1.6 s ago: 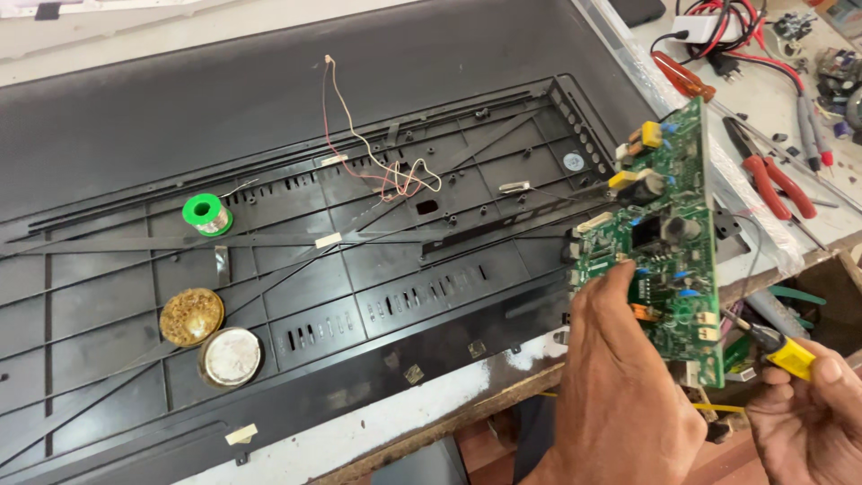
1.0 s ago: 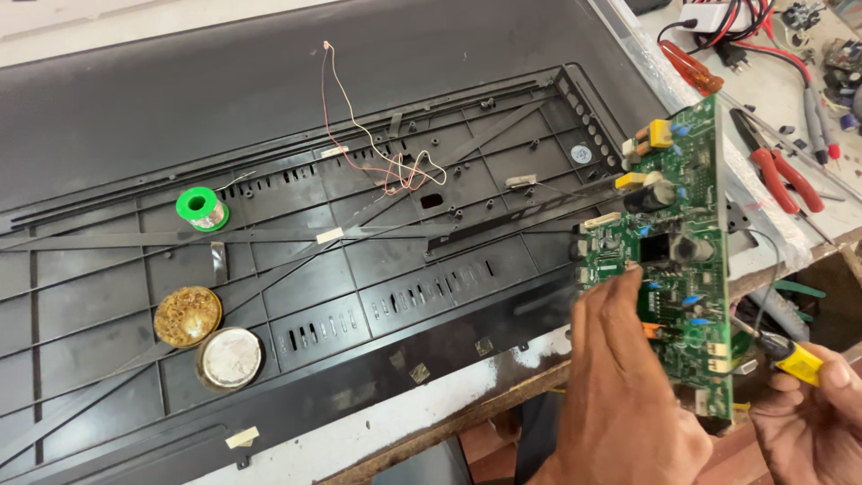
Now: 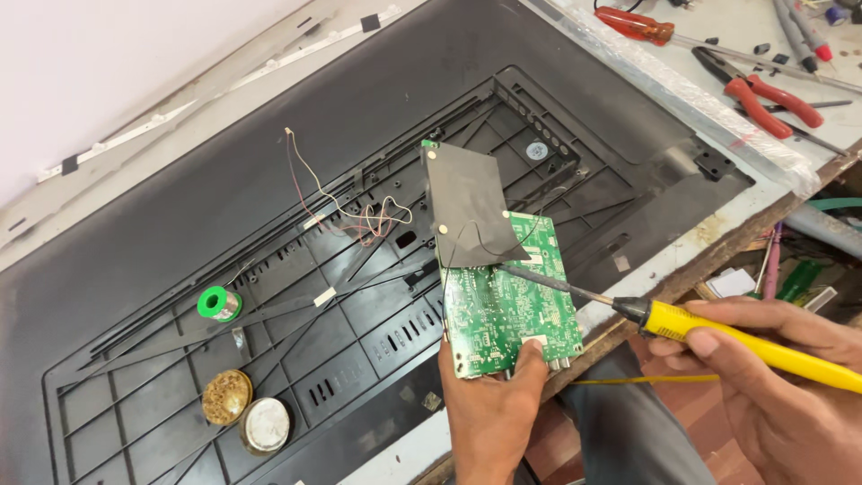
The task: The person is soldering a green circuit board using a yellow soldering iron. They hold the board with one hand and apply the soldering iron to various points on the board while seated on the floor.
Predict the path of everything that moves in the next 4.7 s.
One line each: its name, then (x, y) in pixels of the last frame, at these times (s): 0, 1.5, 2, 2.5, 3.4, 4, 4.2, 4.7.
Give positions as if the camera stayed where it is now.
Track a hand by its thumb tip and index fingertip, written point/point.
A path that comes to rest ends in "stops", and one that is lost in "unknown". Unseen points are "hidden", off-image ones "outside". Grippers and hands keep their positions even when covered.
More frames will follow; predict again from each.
right hand: (709, 334)/(694, 310) (710, 335)/(703, 311) (703, 347)/(699, 310) (698, 350)/(694, 311) (708, 345)/(698, 309) (699, 353)/(689, 313) (701, 347)/(690, 313) (715, 339)/(704, 312)

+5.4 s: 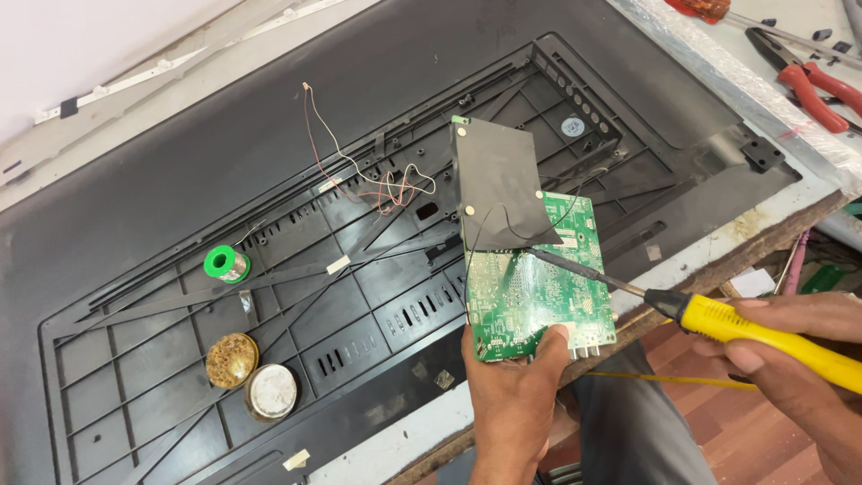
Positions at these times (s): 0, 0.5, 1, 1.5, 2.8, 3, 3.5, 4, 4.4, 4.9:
yellow soldering iron: (707, 317) (697, 322) (675, 335) stops
right hand: (747, 339)/(746, 302) (724, 351)/(730, 317) (693, 368)/(713, 330) (698, 365)/(713, 328) (696, 363)/(707, 324) stops

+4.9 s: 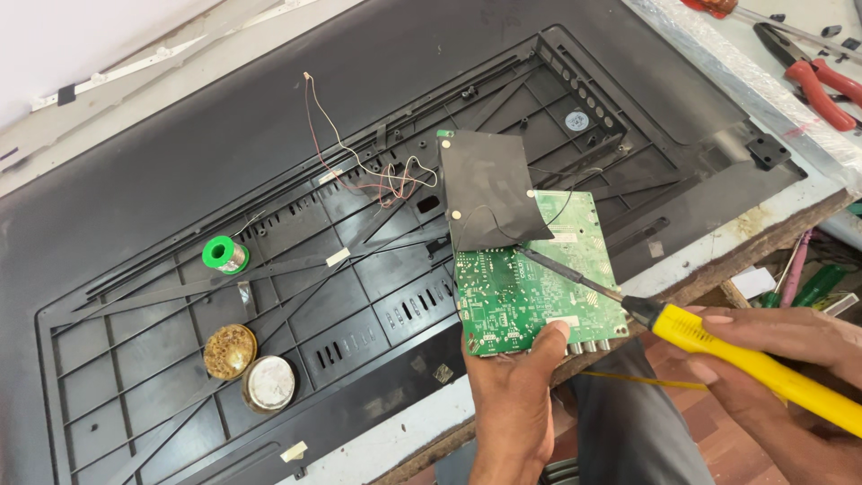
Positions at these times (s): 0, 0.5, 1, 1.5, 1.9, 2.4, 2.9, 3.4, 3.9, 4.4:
yellow soldering iron: (679, 326) (682, 326) (683, 329) (681, 329) (686, 328) (685, 327) (686, 326) (681, 330) (664, 343) (654, 352)
left hand: (560, 327)/(531, 291) (561, 327)/(531, 290) (559, 327)/(533, 293) (562, 329)/(534, 294) (564, 329)/(536, 294) (561, 328)/(535, 295) (562, 327)/(536, 295) (563, 327)/(537, 292) (557, 329)/(541, 301) (548, 332)/(542, 308)
right hand: (704, 360)/(712, 321) (711, 361)/(718, 320) (712, 363)/(719, 324) (710, 363)/(716, 320) (715, 362)/(723, 321) (711, 361)/(717, 321) (713, 361)/(723, 322) (701, 363)/(719, 325) (681, 383)/(704, 346) (670, 383)/(689, 346)

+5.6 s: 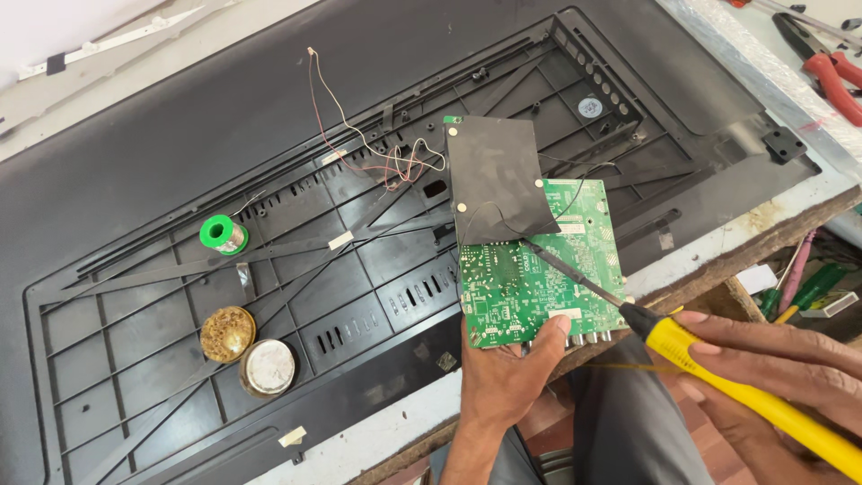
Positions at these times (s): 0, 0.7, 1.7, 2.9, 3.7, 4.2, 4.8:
green circuit board: (521, 237) (522, 236) (523, 237) (509, 242) (478, 262) (483, 263) (491, 256)
yellow soldering iron: (672, 341) (689, 323) (709, 278) (764, 312) (731, 346) (736, 351) (743, 362)
left hand: (561, 323)/(556, 302) (562, 321)/(556, 301) (563, 322)/(556, 297) (531, 316)/(469, 261) (469, 294)/(397, 255) (486, 267)/(406, 205) (474, 258)/(432, 219)
right hand: (689, 376)/(696, 350) (712, 356)/(720, 326) (755, 276)/(736, 264) (818, 326)/(787, 314) (755, 323)/(732, 353) (760, 329)/(728, 343) (800, 360)/(753, 361)

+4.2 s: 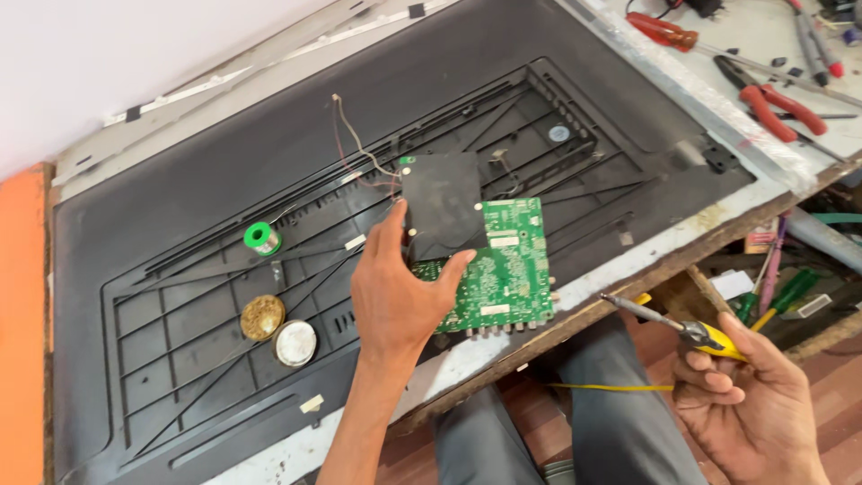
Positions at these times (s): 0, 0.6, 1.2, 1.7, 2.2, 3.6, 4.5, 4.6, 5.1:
green circuit board: (467, 252) (475, 246) (497, 230) (494, 214) (488, 205) (478, 218) stops
yellow soldering iron: (714, 341) (723, 354) (368, 329) (298, 298) (394, 284) (659, 346) (707, 260) (699, 251) (730, 247)
left hand: (470, 255)/(402, 202) (460, 247)/(425, 215) (483, 261)/(462, 220) (472, 297)/(463, 281) (481, 254)/(455, 204) (471, 213)/(469, 179) stops
right hand: (736, 320)/(705, 333) (774, 348)/(734, 354) (383, 335)/(383, 309) (300, 295)/(302, 276) (411, 290)/(418, 267) (683, 365)/(695, 342) (747, 263)/(725, 235) (746, 260)/(727, 234) (763, 248)/(744, 229)

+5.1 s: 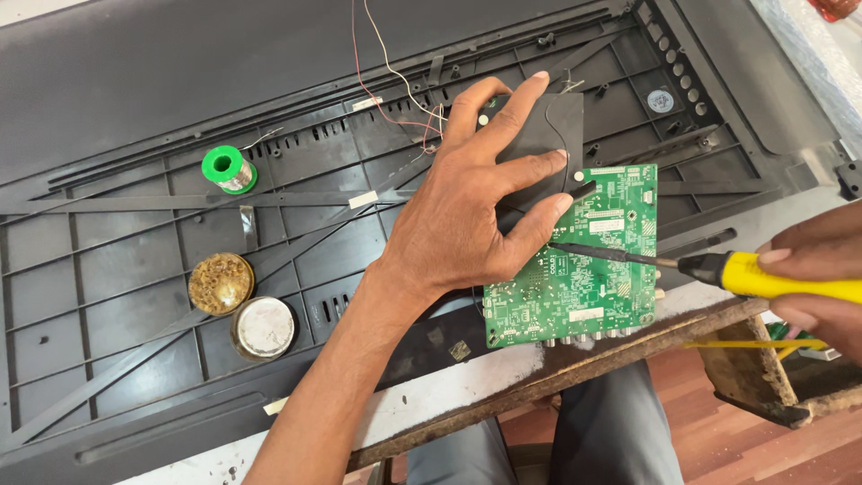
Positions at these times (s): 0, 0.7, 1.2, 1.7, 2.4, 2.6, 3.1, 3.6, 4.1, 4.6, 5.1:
yellow soldering iron: (749, 273) (760, 241) (769, 255) (766, 298) (766, 307) (767, 314) (754, 309) (838, 381) outside outside (845, 438)
left hand: (560, 213)/(562, 164) (562, 214)/(561, 164) (562, 214)/(561, 164) (561, 214)/(561, 163) (561, 214)/(560, 165) (561, 214)/(561, 163) (555, 212)/(557, 164) (550, 203)/(562, 151) (555, 197)/(566, 146) (533, 197)/(542, 148) (543, 197)/(556, 146)
right hand: (783, 282)/(768, 259) (767, 240)/(753, 253) (771, 256)/(747, 264) (810, 305)/(796, 275) (790, 321)/(782, 292) (796, 324)/(788, 297) (787, 324)/(783, 303) (851, 369)/(843, 386) outside outside (842, 432)/(846, 444)

